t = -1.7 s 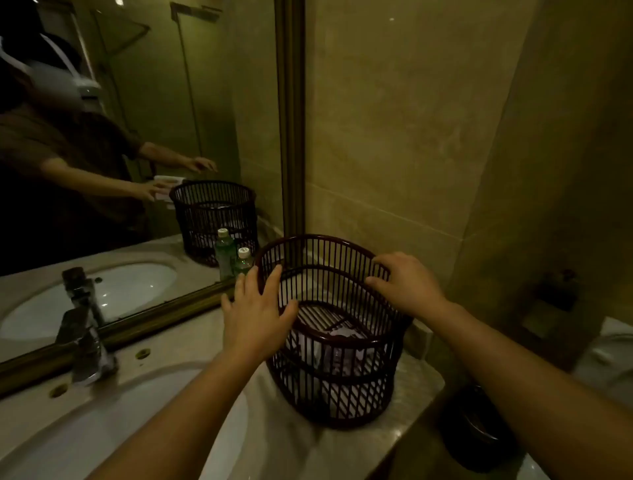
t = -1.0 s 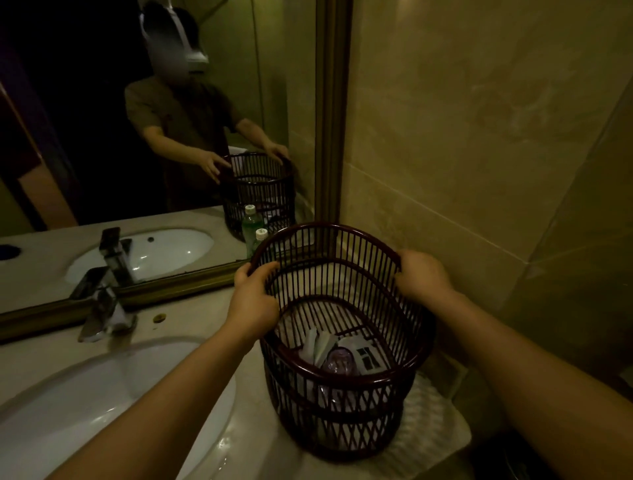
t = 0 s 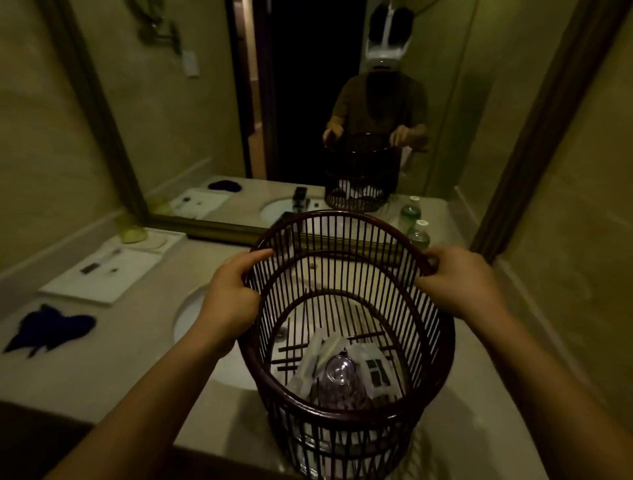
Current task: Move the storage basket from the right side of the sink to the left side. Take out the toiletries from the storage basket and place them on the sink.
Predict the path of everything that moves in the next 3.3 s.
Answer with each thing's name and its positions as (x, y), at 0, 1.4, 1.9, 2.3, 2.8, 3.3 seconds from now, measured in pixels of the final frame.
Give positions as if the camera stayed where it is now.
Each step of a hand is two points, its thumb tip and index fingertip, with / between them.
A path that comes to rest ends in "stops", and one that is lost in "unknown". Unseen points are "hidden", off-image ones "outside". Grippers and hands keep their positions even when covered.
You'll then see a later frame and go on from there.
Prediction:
dark red slatted basket: (346, 341) (12, 297) outside outside outside (3, 297)
long translucent toiletry packet: (308, 363) (308, 363) (308, 363) (308, 363) (9, 366) (24, 369)
left hand: (254, 296)/(273, 246) outside outside outside outside outside
right hand: (416, 277)/(410, 267) (97, 233)/(91, 216) (63, 245)/(67, 236) (35, 239)/(41, 219) (13, 312)/outside (32, 310)/(26, 312)

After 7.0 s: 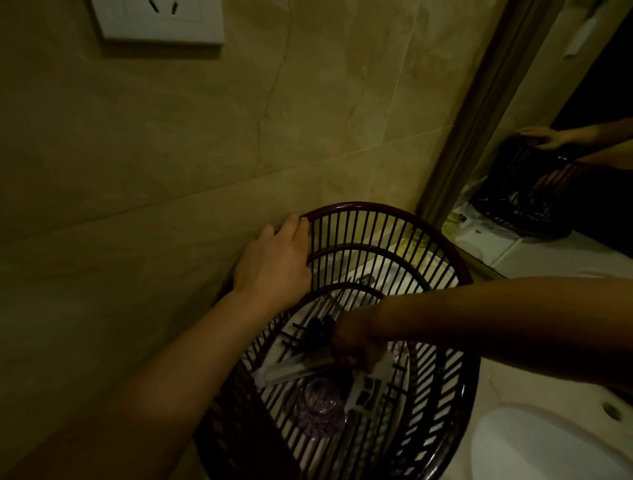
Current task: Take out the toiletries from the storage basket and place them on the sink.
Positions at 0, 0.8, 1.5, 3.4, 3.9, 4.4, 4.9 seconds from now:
dark red slatted basket: (341, 351) (330, 336) (334, 340) (346, 348) (333, 350) (331, 341) (335, 333)
white sachet with dark label: (368, 388) (466, 255) hidden hidden hidden hidden hidden
small round wrapped soap: hidden (367, 373) (367, 373) hidden (421, 221) hidden hidden
left hand: (302, 258)/(303, 209) (283, 262)/(301, 212) (294, 262)/(299, 212) (303, 261)/(301, 209) (301, 262)/(302, 211) (296, 265)/(299, 213) (295, 270)/(299, 218)
right hand: (365, 362)/(348, 357) (482, 242)/(476, 244) (428, 296)/(425, 298) (355, 344)/(350, 337) (410, 219)/(406, 219) (437, 288)/(431, 284) (434, 300)/(435, 302)

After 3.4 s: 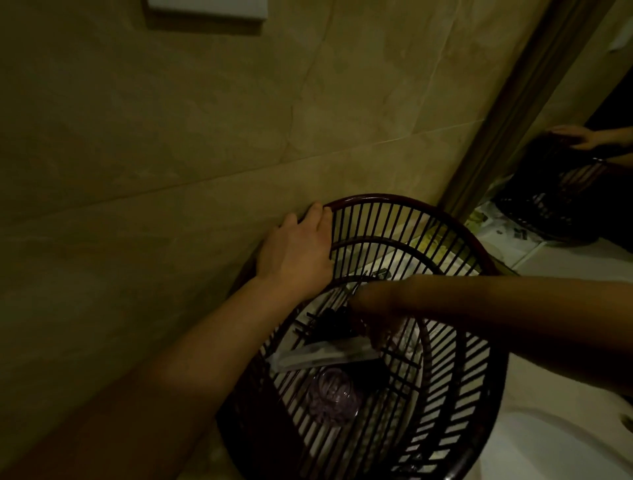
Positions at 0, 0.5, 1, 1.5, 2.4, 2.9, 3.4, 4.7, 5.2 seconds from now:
dark red slatted basket: (364, 341) (350, 342) (349, 333) (353, 325) (356, 344) (361, 339) (366, 336) (360, 319) (363, 319)
long translucent toiletry packet: (324, 354) (324, 354) (324, 354) (324, 354) (324, 354) (322, 357) (323, 345) (488, 256) hidden
left hand: (325, 251)/(326, 198) (323, 252)/(326, 201) (317, 254)/(323, 203) (315, 260)/(323, 208) (323, 255)/(325, 200) stops
right hand: (371, 337)/(365, 330) (441, 214)/(436, 213) (456, 287)/(450, 283) (451, 299)/(453, 301) (381, 253)/(383, 251) (355, 346)/(343, 332) (354, 329)/(343, 317) (480, 242)/(477, 246) unknown

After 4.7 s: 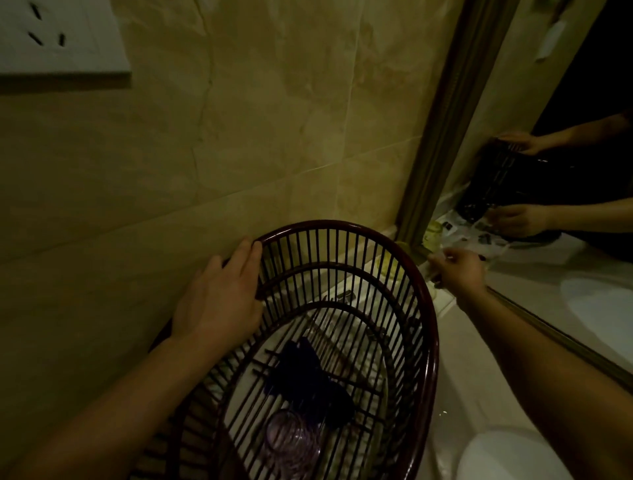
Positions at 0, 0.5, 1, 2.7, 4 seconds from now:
purple plastic cup: (290, 442) (290, 442) (290, 442) (310, 386) (443, 284)

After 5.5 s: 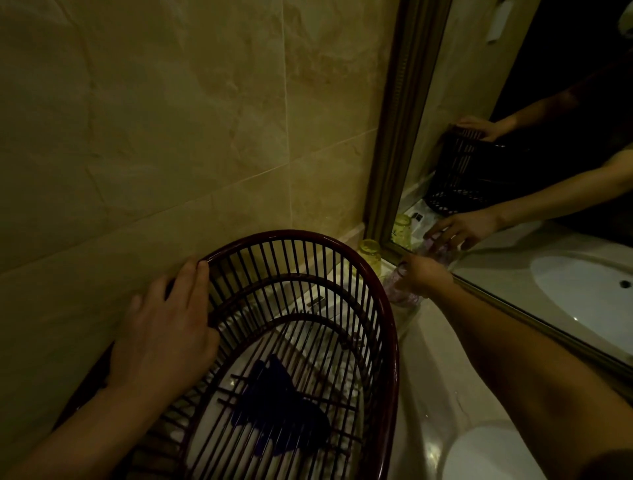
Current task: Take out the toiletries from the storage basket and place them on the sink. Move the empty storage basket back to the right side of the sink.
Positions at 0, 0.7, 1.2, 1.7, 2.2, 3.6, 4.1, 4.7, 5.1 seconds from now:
dark red slatted basket: (257, 366) (265, 367) (271, 372) (266, 377) (288, 414) outside hidden hidden hidden
left hand: (204, 337)/(195, 273) (210, 327)/(197, 258) (171, 347)/(182, 276) (143, 341)/(159, 278) (147, 372)/(169, 296) unknown
right hand: (395, 285)/(401, 266) (375, 257)/(378, 255) (358, 358)/(370, 311) (380, 366)/(368, 344) (450, 420)/(444, 408) unknown

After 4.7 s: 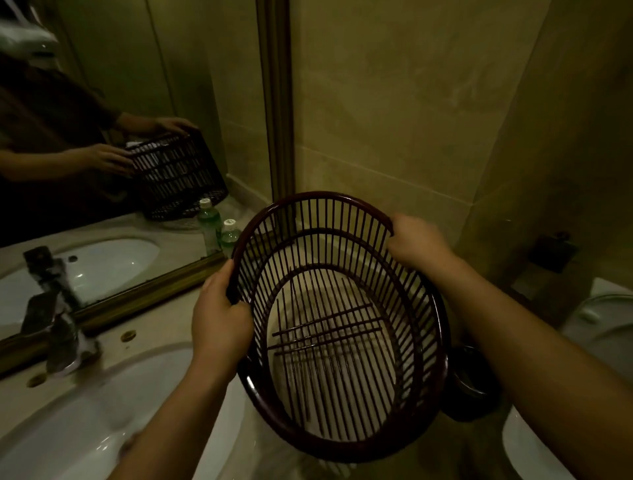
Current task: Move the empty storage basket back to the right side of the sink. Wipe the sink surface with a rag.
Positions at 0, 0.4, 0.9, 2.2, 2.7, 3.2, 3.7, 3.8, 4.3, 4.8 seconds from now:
dark red slatted basket: (338, 327) (342, 300) (342, 300) (333, 301) stops
left hand: (243, 298)/(237, 251) (267, 276)/(258, 242) (283, 273)/(266, 246) (171, 382)/(110, 347) outside unknown
right hand: (389, 237)/(386, 235) (362, 220)/(360, 223) (353, 229)/(352, 223) (230, 336)/(215, 295) outside outside outside outside outside outside

